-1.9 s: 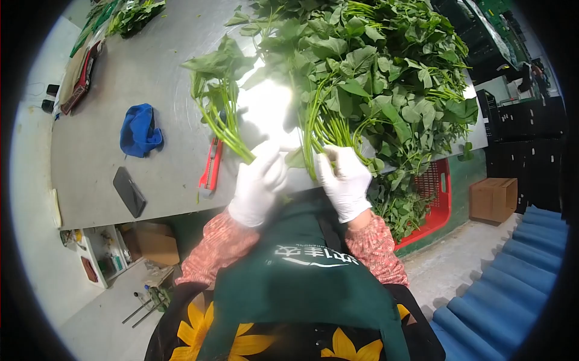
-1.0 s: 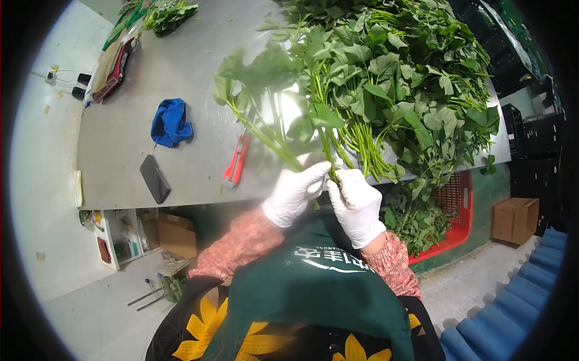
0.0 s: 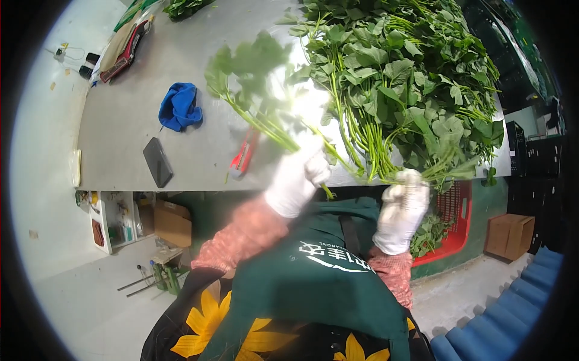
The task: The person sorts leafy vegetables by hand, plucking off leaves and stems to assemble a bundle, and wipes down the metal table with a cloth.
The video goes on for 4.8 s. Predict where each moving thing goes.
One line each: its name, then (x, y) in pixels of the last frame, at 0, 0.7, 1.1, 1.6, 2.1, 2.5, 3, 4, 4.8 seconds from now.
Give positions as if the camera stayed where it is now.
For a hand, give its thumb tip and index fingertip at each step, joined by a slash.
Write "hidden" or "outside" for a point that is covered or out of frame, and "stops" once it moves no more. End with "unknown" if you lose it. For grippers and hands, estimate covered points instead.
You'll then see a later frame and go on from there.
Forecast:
bundle of leafy green stems: (258, 99) (300, 106) (281, 89) (350, 142) (229, 108) (232, 104) (241, 102) (231, 106) (259, 99)
long leafy green sprig: (337, 104) (337, 104) (337, 104) (337, 104) (337, 104) (333, 87) (297, 85) (272, 92) (290, 64)
left hand: (315, 138)/(317, 145) (320, 172)/(332, 171) (329, 129)/(334, 138) (352, 190)/(358, 185) (286, 135)/(303, 143) (292, 142)/(305, 151) (310, 140)/(316, 139) (287, 126)/(294, 131) (295, 132)/(303, 144)
right hand: (415, 178)/(411, 172) (332, 163)/(326, 158) (387, 178)/(384, 169) (366, 178)/(362, 159) (387, 161)/(390, 148) (347, 148)/(352, 144) (332, 171)/(336, 164) (413, 178)/(400, 186) (300, 345)/(265, 313)

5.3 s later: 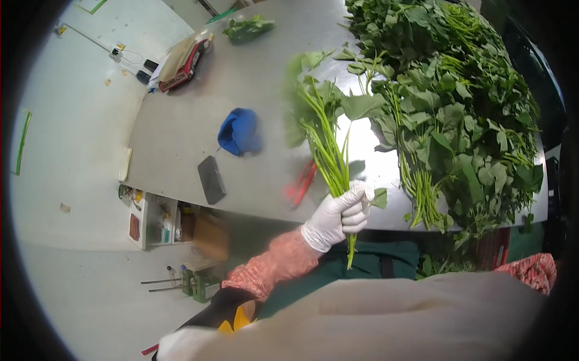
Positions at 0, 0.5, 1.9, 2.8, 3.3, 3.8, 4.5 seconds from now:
bundle of leafy green stems: (324, 135) (319, 130) (325, 130) (328, 98) (153, 78) (359, 99) (139, 82)
leafy green sprig: hidden hidden (376, 139) (388, 128) (174, 45) hidden hidden
left hand: (357, 185)/(365, 196) (360, 189)/(374, 195) (379, 179)/(385, 180) (384, 171)/(388, 174) (206, 63)/(219, 55) (391, 163)/(394, 176) (160, 62)/(166, 58)
right hand: outside/(271, 343) outside/(416, 325) (397, 209)/(395, 197) (389, 194)/(385, 198) (224, 67)/(235, 81) (409, 198)/(408, 206) (495, 276)/(490, 277)

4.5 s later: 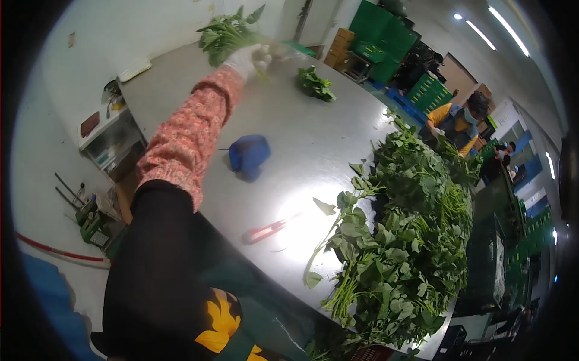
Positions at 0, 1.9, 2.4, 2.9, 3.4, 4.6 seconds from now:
bundle of leafy green stems: (231, 41) (232, 34) (309, 223) (304, 194) (289, 188) (311, 202)
leafy green sprig: (337, 224) (337, 224) (337, 224) (337, 224) (340, 227) (352, 222)
left hand: (259, 48)/(264, 50) (242, 28)/(253, 29) (317, 258)/(318, 268) (309, 253)/(314, 266) (298, 243)/(305, 251) (316, 268)/(319, 271)
right hand: outside (358, 354)/(348, 345) (326, 322)/(327, 311) (319, 291)/(330, 286) (316, 268)/(319, 269) (333, 278)/(334, 279)

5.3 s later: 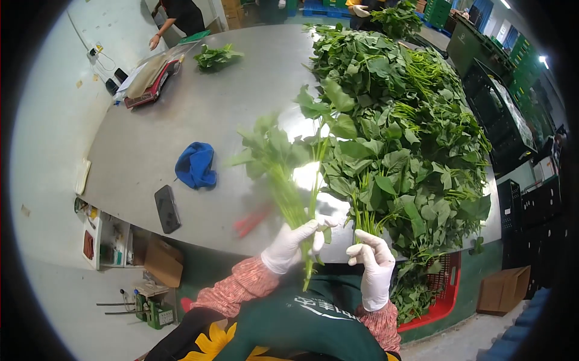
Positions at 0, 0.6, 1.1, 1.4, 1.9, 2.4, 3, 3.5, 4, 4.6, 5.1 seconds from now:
bundle of leafy green stems: (280, 176) (263, 175) (286, 170) (293, 170) (295, 184) (317, 187) (335, 197) (198, 202) (249, 181) (281, 186) (294, 186)
leafy green sprig: (321, 153) (311, 161) hidden hidden hidden hidden hidden hidden hidden hidden hidden
leafy green sprig: hidden hidden hidden hidden hidden hidden hidden (358, 204) (360, 184) (318, 203) (334, 185)
left hand: (317, 222)/(328, 221) (307, 226)/(310, 225) (309, 235)/(313, 223) (312, 237)/(315, 221) (319, 245)/(324, 225) (325, 253)/(331, 240) (334, 258)/(339, 246) (289, 214)/(296, 210) (296, 218)/(304, 220) (330, 236)/(339, 234) (334, 238)/(336, 232)
right hand: (365, 245)/(360, 233) (321, 235)/(319, 220) (293, 244)/(297, 220) (299, 245)/(298, 231) (375, 212)/(367, 193) (334, 215)/(337, 207) (350, 219)/(347, 216) (418, 245)/(412, 250) (365, 241)/(368, 243) (355, 255)/(357, 256) (367, 247)/(367, 229)

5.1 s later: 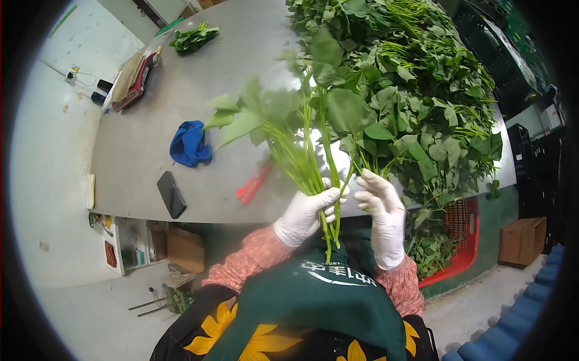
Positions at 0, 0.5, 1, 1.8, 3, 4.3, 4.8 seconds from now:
bundle of leafy green stems: (285, 140) (258, 142) (253, 136) (302, 135) (243, 140) (258, 138) (240, 138)
thick-stemmed leafy sprig: hidden hidden hidden hidden (370, 132) (286, 118) hidden
left hand: (336, 189)/(339, 182) (312, 173)/(316, 175) (315, 182)/(320, 171) (325, 192)/(336, 177) (290, 179)/(307, 178) (283, 177)/(294, 166) (257, 190)/(265, 187)
right hand: (374, 195)/(371, 175) (467, 207)/(452, 181) (333, 214)/(336, 209) (330, 214)/(337, 178) (383, 178)/(385, 172) (435, 204)/(424, 191) (477, 222)/(473, 205)

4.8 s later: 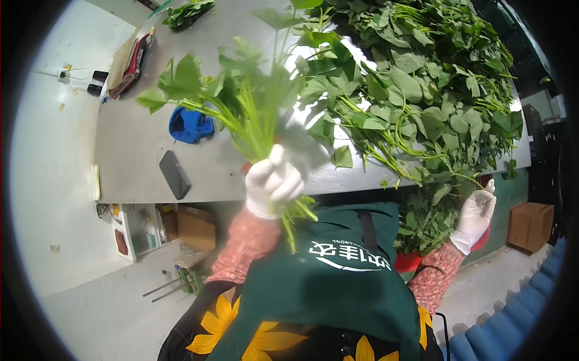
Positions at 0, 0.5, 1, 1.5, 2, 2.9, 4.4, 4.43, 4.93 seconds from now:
bundle of leafy green stems: (240, 108) (238, 105) (216, 118) (256, 101) (290, 107) (281, 110) (285, 121) (284, 121) (298, 114)
leafy green sprig: (355, 110) (355, 110) (372, 105) (363, 106) (352, 134) (321, 121) (323, 128) (322, 127) (336, 129)
left hand: (263, 166)/(273, 163) (275, 154)/(285, 153) (275, 155)/(283, 143) (330, 147)/(335, 138) (340, 160)/(344, 151) (316, 151)/(327, 142) (323, 151)/(335, 146) (322, 151)/(333, 146) (327, 162)/(341, 158)
right hand: (494, 201)/(490, 182) (442, 205)/(437, 193) (406, 146)/(408, 139) (365, 170)/(370, 163) (344, 187)/(356, 183) (354, 195)/(348, 189) (416, 156)/(421, 164) (426, 155)/(430, 166) (339, 210)/(351, 217)

